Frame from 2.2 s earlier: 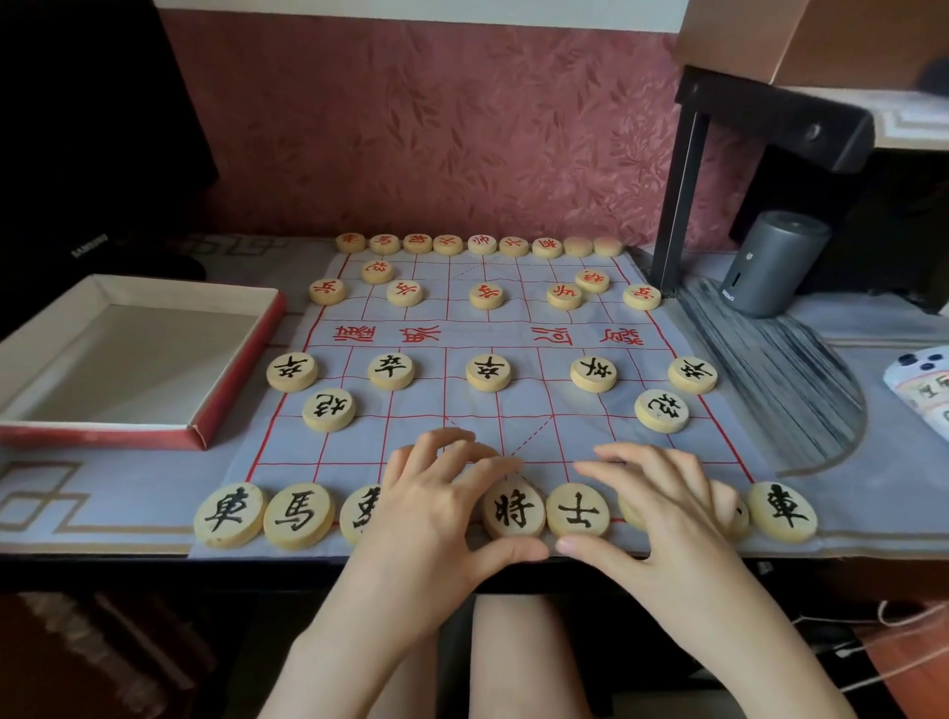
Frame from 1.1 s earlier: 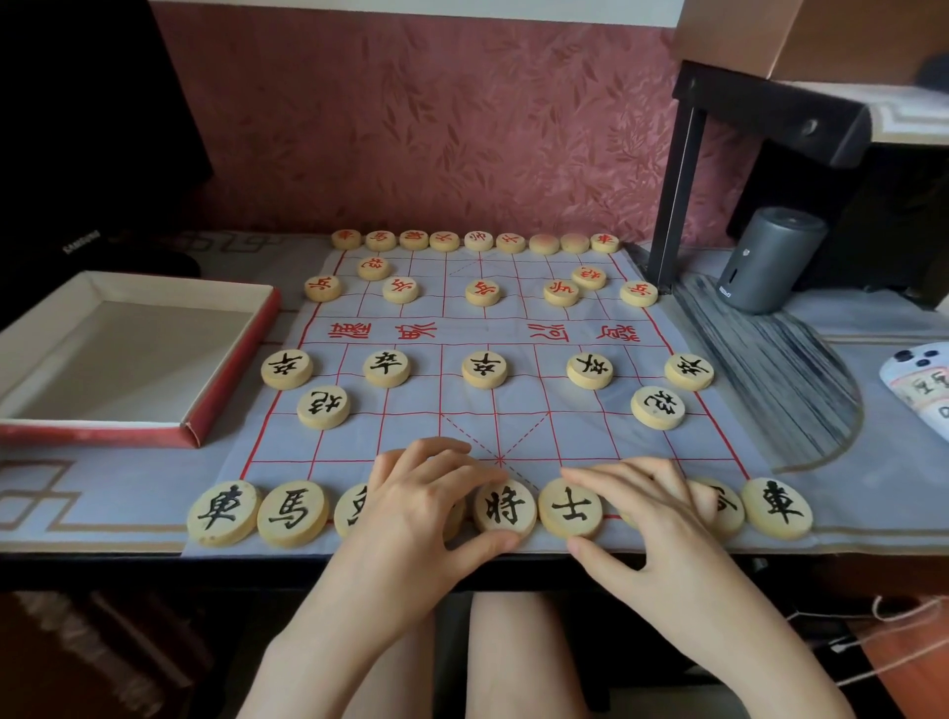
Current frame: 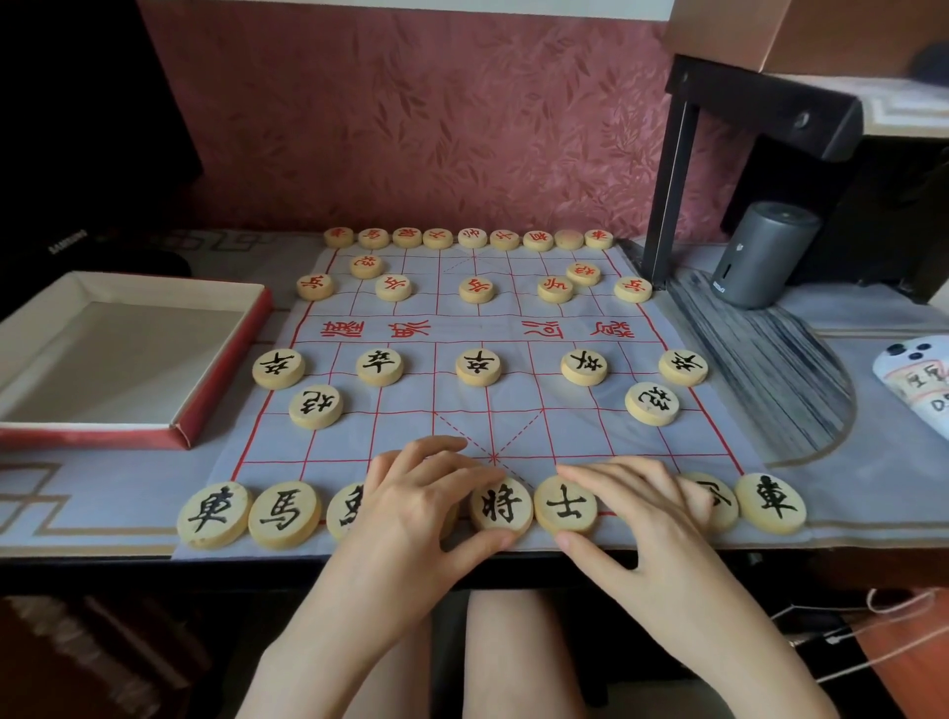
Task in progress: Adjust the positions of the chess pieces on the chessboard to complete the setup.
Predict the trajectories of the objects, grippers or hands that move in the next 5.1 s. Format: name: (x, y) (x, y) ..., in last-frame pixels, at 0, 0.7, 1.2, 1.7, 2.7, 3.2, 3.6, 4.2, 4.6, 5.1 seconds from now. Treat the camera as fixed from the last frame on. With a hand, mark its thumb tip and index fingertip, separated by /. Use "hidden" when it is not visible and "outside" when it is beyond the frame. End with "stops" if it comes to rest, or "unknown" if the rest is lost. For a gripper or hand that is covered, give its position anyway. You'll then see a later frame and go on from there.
left hand: (522, 536)/(510, 476) (546, 526)/(532, 464) (667, 499)/(684, 442) (684, 527)/(664, 457) (647, 507)/(686, 458) (699, 550)/(690, 449) (679, 527)/(676, 443) (673, 527)/(672, 454) (672, 532)/(670, 450) (684, 542)/(670, 461)
right hand: (555, 542)/(545, 478) (606, 537)/(595, 455) (711, 532)/(690, 483) (690, 535)/(684, 464) (699, 531)/(695, 470) (702, 542)/(697, 461) (697, 539)/(686, 477) (701, 538)/(687, 472) (688, 536)/(691, 468) (728, 544)/(718, 460)

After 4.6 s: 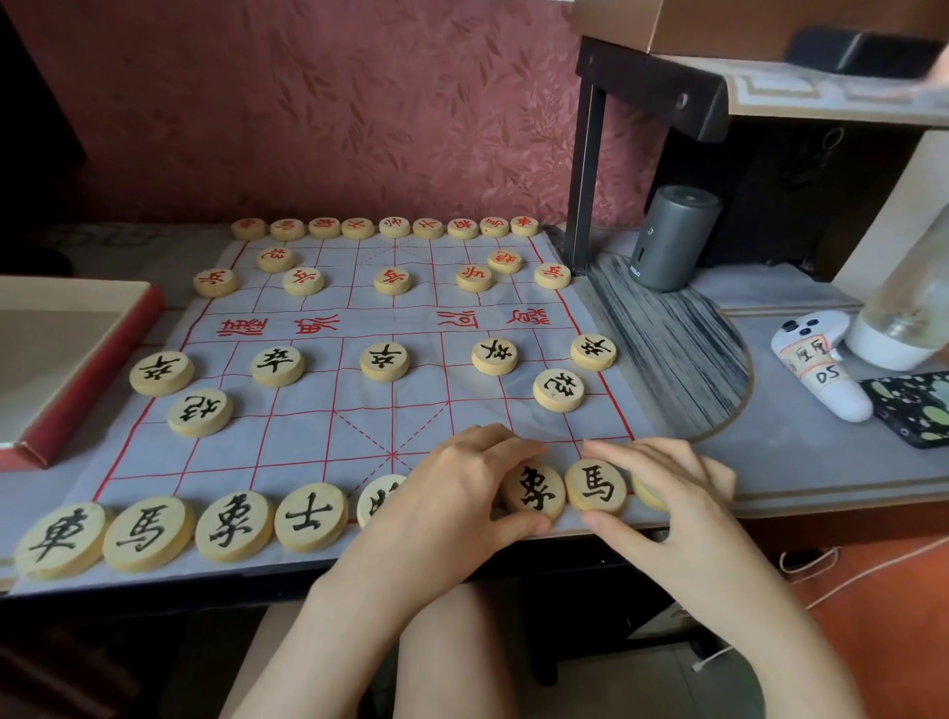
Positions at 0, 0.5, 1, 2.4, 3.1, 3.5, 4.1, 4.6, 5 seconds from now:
left hand: (560, 518)/(563, 436) (570, 528)/(563, 447) (590, 528)/(596, 498) (558, 526)/(553, 458) (538, 398)/(557, 357) (569, 400)/(578, 356) (568, 406)/(578, 372) (546, 403)/(580, 368) (557, 412)/(581, 368)
right hand: (581, 521)/(579, 453) (609, 527)/(602, 444) (647, 518)/(653, 449) (575, 524)/(573, 461) (615, 368)/(593, 327) (591, 356)/(572, 321) (580, 353)/(589, 334) (597, 365)/(579, 322) (584, 366)/(583, 324)

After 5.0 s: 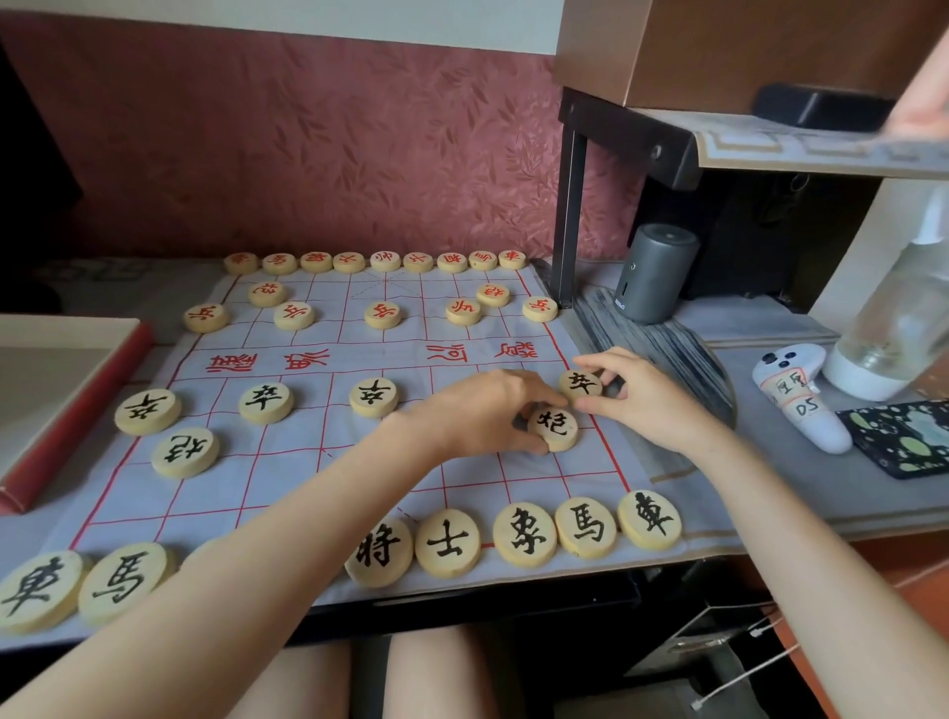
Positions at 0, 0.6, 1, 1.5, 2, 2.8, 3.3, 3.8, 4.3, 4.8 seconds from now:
left hand: (545, 447)/(568, 402) (565, 439)/(545, 392) (564, 438)/(542, 391) (564, 441)/(542, 394) (564, 445)/(541, 394) (412, 375)/(421, 347) (366, 401)/(375, 366) (392, 395)/(371, 357) (396, 396)/(374, 372) (412, 396)/(363, 361)
right hand: (572, 400)/(570, 357) (577, 403)/(575, 364) (575, 401)/(575, 363) (576, 401)/(575, 363) (578, 402)/(576, 360) (536, 430)/(518, 389) (536, 444)/(520, 395) (448, 385)/(493, 365) (473, 404)/(467, 366) (454, 398)/(481, 367)

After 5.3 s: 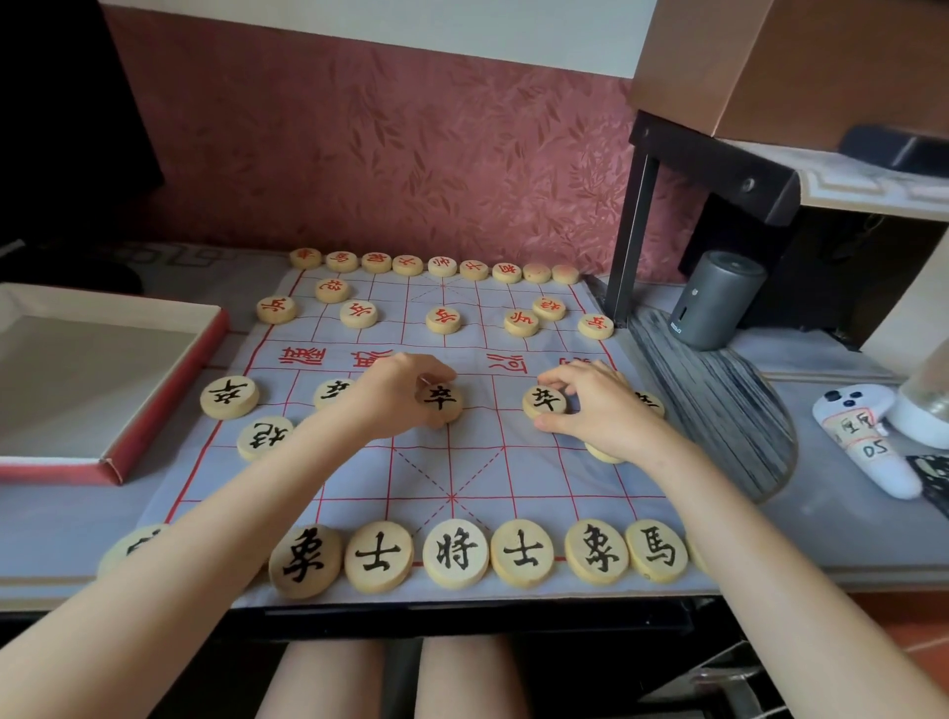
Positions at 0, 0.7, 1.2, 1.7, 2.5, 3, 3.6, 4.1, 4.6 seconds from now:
left hand: (442, 412)/(453, 372) (462, 416)/(453, 375) (464, 414)/(453, 374) (462, 416)/(454, 375) (465, 418)/(452, 369) (385, 383)/(386, 353) (252, 459)/(275, 407) (270, 460)/(302, 404) (303, 456)/(274, 400)
right hand: (530, 416)/(534, 374) (525, 422)/(538, 385) (526, 421)/(538, 386) (526, 420)/(539, 384) (526, 423)/(537, 380) (436, 396)/(437, 358) (316, 411)/(322, 361) (325, 414)/(325, 376) (326, 410)/(327, 371)

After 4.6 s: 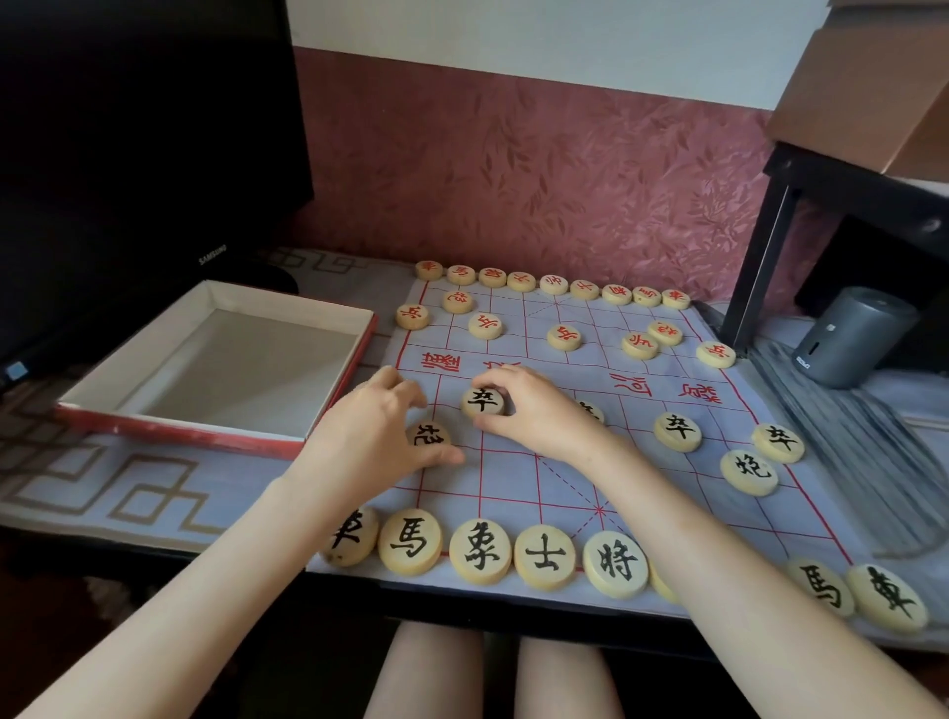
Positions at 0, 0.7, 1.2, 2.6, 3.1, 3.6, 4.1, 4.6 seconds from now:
left hand: (465, 455)/(430, 401) (459, 459)/(452, 410) (454, 456)/(438, 408) (373, 405)/(381, 383) (344, 382)/(364, 373) (346, 385)/(362, 367) stops
right hand: (472, 414)/(470, 377) (471, 413)/(469, 377) (472, 415)/(474, 369) (398, 394)/(418, 364) (396, 403)/(372, 367) (378, 402)/(397, 366) (379, 399)/(391, 364) (379, 401)/(393, 357)

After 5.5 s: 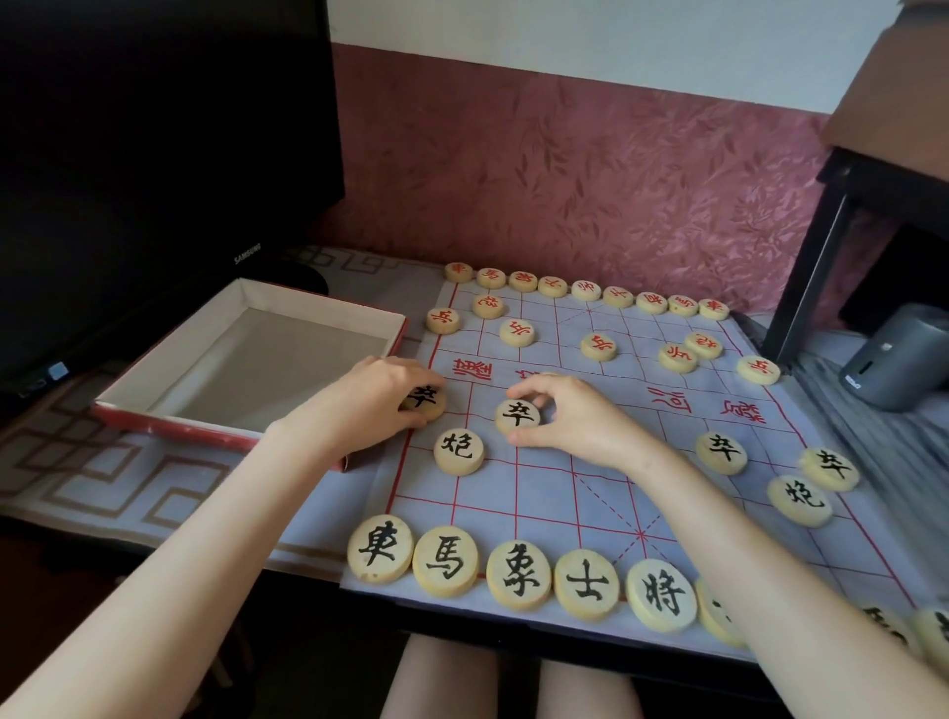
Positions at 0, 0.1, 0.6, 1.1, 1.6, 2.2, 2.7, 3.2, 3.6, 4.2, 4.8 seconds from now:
left hand: (431, 415)/(451, 372) (433, 413)/(449, 371) (436, 418)/(453, 365) (431, 416)/(450, 369) (457, 342)/(464, 318) (476, 320)/(432, 296) (445, 333)/(454, 303) (465, 325)/(433, 305) (443, 336)/(452, 306) (455, 339)/(451, 308) (455, 337)/(452, 306)
right hand: (503, 436)/(502, 390) (503, 437)/(502, 390) (462, 435)/(462, 393) (437, 476)/(441, 418) (504, 360)/(509, 341) (488, 321)/(531, 325) (510, 339)/(509, 309) (500, 337)/(520, 318) (513, 343)/(507, 313) (508, 345)/(514, 318) (508, 344)/(514, 321)

